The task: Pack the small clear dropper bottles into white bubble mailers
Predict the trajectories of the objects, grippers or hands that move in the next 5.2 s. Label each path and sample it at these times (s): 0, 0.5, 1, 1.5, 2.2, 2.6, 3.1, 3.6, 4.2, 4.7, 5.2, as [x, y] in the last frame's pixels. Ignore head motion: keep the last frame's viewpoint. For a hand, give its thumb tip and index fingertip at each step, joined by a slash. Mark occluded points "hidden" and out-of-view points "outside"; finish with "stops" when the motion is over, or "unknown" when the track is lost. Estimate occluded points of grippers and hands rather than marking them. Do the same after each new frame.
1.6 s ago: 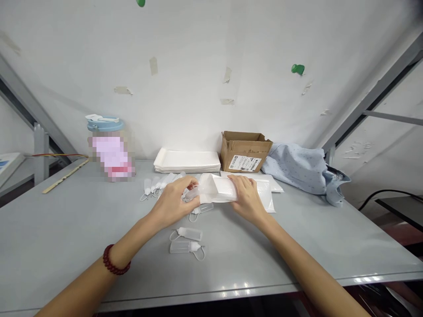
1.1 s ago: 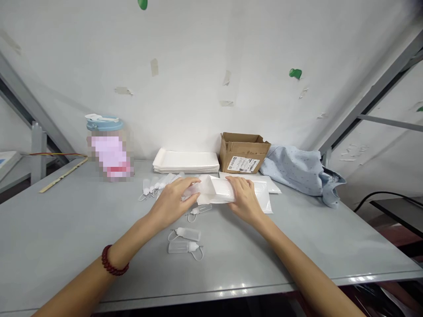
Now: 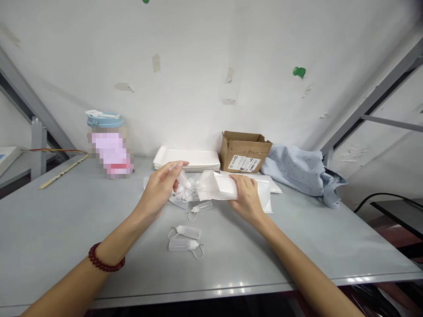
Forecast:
white bubble mailer: [233, 189] [234, 189] [232, 189] [229, 190] [229, 195] [250, 174] [250, 189] [250, 220] [218, 199] [234, 196] [235, 197]
small clear dropper bottle: [183, 180] [183, 180] [188, 180] [199, 186] hidden hidden hidden hidden hidden hidden hidden
left hand: [181, 164]/[188, 164] [184, 168]/[183, 178] [194, 177]/[192, 182] [203, 191]/[204, 181] [201, 195]/[208, 191] [195, 208]/[196, 212] [199, 206]/[199, 212] [206, 207]/[205, 214] [204, 197]/[197, 211] [203, 195]/[209, 192] [206, 207]/[218, 209]
right hand: [233, 195]/[228, 178] [234, 194]/[230, 176] [233, 196]/[228, 178] [226, 196]/[224, 181] [224, 198]/[220, 183] [247, 179]/[253, 165] unknown

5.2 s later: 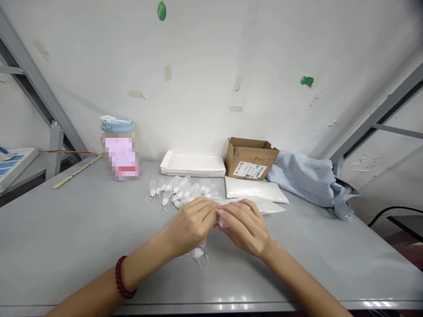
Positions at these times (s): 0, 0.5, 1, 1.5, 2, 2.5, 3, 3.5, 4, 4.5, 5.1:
white bubble mailer: [246, 207] [260, 212] [256, 187] stops
white bubble mailer: [193, 163] [193, 163] [193, 163] [193, 163] [195, 162] [205, 184] [217, 193] [230, 215] [245, 212] [243, 219] [251, 212]
small clear dropper bottle: [194, 239] [194, 239] [194, 239] [194, 239] [194, 239] [194, 239] [194, 239] [194, 239] [194, 234] [204, 213] hidden
left hand: [213, 214]/[224, 216] [215, 220]/[223, 226] [240, 184]/[239, 187] [203, 171]/[204, 168] [191, 166]/[193, 169] [207, 196]/[211, 198] [188, 181]/[189, 187] [208, 208]/[206, 212] [184, 237]/[188, 235] [201, 219]/[198, 217] [201, 261]/[193, 246]
right hand: [225, 223]/[218, 213] [235, 218]/[230, 217] [247, 191]/[253, 176] [251, 192]/[249, 176] [238, 199]/[244, 177] [233, 196]/[229, 190] [243, 201]/[234, 195] [217, 224]/[218, 193] [234, 215]/[230, 189] [229, 225]/[219, 197] [233, 211]/[230, 187]

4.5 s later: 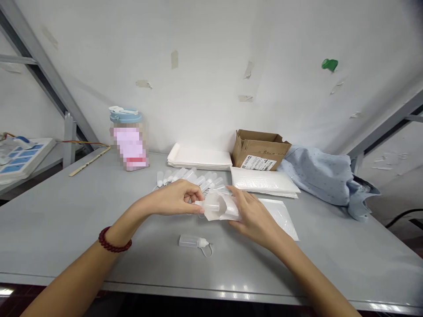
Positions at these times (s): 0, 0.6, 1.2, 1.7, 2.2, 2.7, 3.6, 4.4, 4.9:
white bubble mailer: [250, 213] [259, 206] [257, 212] [256, 212] [254, 214] [253, 214] [264, 210] [256, 214] [255, 217]
small clear dropper bottle: [193, 241] [190, 246] [210, 198] [204, 189] [219, 204] hidden hidden hidden hidden
small clear dropper bottle: [212, 206] [212, 206] [212, 206] [212, 206] hidden hidden [215, 206] [214, 194] hidden
left hand: [206, 211]/[203, 209] [206, 251]/[198, 236] [211, 188]/[203, 192] [206, 178]/[202, 186] [216, 195]/[217, 205] [218, 201]/[222, 208] [210, 210]/[207, 209] [204, 198]/[209, 199] [214, 206]/[220, 208]
right hand: [234, 218]/[225, 190] [238, 205]/[237, 180] [237, 208]/[232, 183] [236, 212]/[230, 186] [232, 211]/[227, 188] [230, 214]/[224, 190] [240, 201]/[236, 182] [233, 213]/[226, 190] [231, 216]/[224, 192]

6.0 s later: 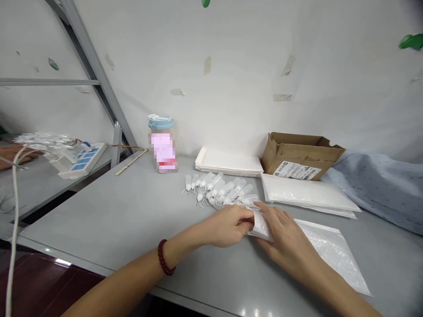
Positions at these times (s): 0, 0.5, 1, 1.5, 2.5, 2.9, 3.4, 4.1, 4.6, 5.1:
white bubble mailer: [301, 243] [304, 239] [283, 230] [297, 253] [306, 256] [309, 256] [304, 248] [328, 220] [316, 185] [312, 185]
left hand: [248, 227]/[245, 234] [252, 210]/[256, 214] [241, 207]/[227, 213] [236, 232]/[231, 236] [243, 223]/[243, 232] [241, 224]/[243, 229] [240, 229]/[246, 232] [275, 220]/[257, 230] [271, 173]/[267, 187] [231, 166]/[229, 167]
right hand: [262, 232]/[253, 205] [267, 229]/[259, 201] [262, 229]/[262, 200] [252, 232]/[254, 238] [248, 289]/[244, 253] [257, 275]/[245, 260] [273, 249]/[254, 251] [305, 215]/[301, 207] [308, 198]/[301, 186] [304, 196]/[297, 188]

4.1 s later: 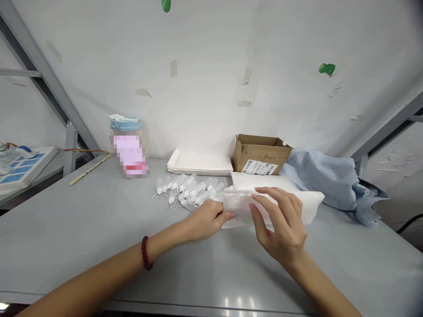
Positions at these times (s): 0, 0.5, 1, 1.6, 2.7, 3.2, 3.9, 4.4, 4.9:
white bubble mailer: [270, 207] [269, 179] stops
white bubble mailer: [200, 162] [200, 162] [201, 162] [206, 165] [196, 202] [190, 215] [241, 233] stops
left hand: [236, 213]/[222, 224] [237, 171]/[234, 184] [203, 166]/[201, 168] [199, 175]/[202, 176] [162, 165]/[163, 176] [157, 181]/[155, 181] [212, 222]/[214, 215] [210, 237]/[208, 235] [205, 233]/[198, 237]
right hand: [256, 205]/[251, 199] [265, 190]/[261, 181] [263, 189]/[258, 182] [247, 194]/[263, 170] [241, 214]/[216, 208] [251, 206]/[231, 198] [214, 258]/[219, 196] [218, 255]/[213, 206] [222, 240]/[213, 212]

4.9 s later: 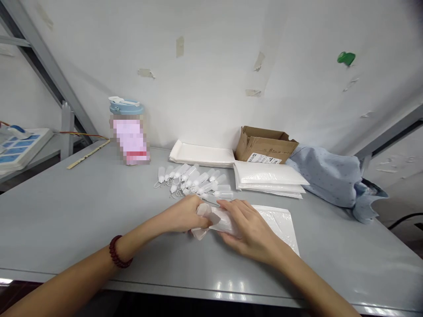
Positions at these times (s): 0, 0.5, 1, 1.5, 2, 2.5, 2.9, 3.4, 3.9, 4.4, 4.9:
white bubble mailer: [247, 225] [253, 223] [254, 224] [254, 223] [255, 221] [256, 221] [262, 224] stops
small clear dropper bottle: [206, 188] [206, 188] [206, 188] [207, 185] [208, 190] [204, 208] [217, 214] [217, 216] [218, 214] hidden hidden
small clear dropper bottle: hidden hidden hidden hidden hidden hidden [202, 185] [200, 187] [206, 185] [214, 208] [218, 217]
left hand: [208, 223]/[200, 226] [202, 186]/[197, 188] [200, 191]/[200, 190] [199, 188]/[201, 184] [201, 187]/[198, 186] [200, 209]/[199, 208] [201, 192]/[202, 192] [194, 188]/[190, 190] [196, 183]/[192, 185] [209, 206]/[205, 209] [212, 216]/[209, 220]
right hand: [225, 230]/[216, 203] [230, 223]/[220, 198] [226, 228]/[218, 198] [227, 227]/[219, 198] [228, 220]/[223, 192] [228, 222]/[222, 193] [227, 224]/[220, 195] [227, 226]/[218, 196] [228, 225]/[221, 196] [228, 226]/[219, 196] [227, 229]/[217, 199]

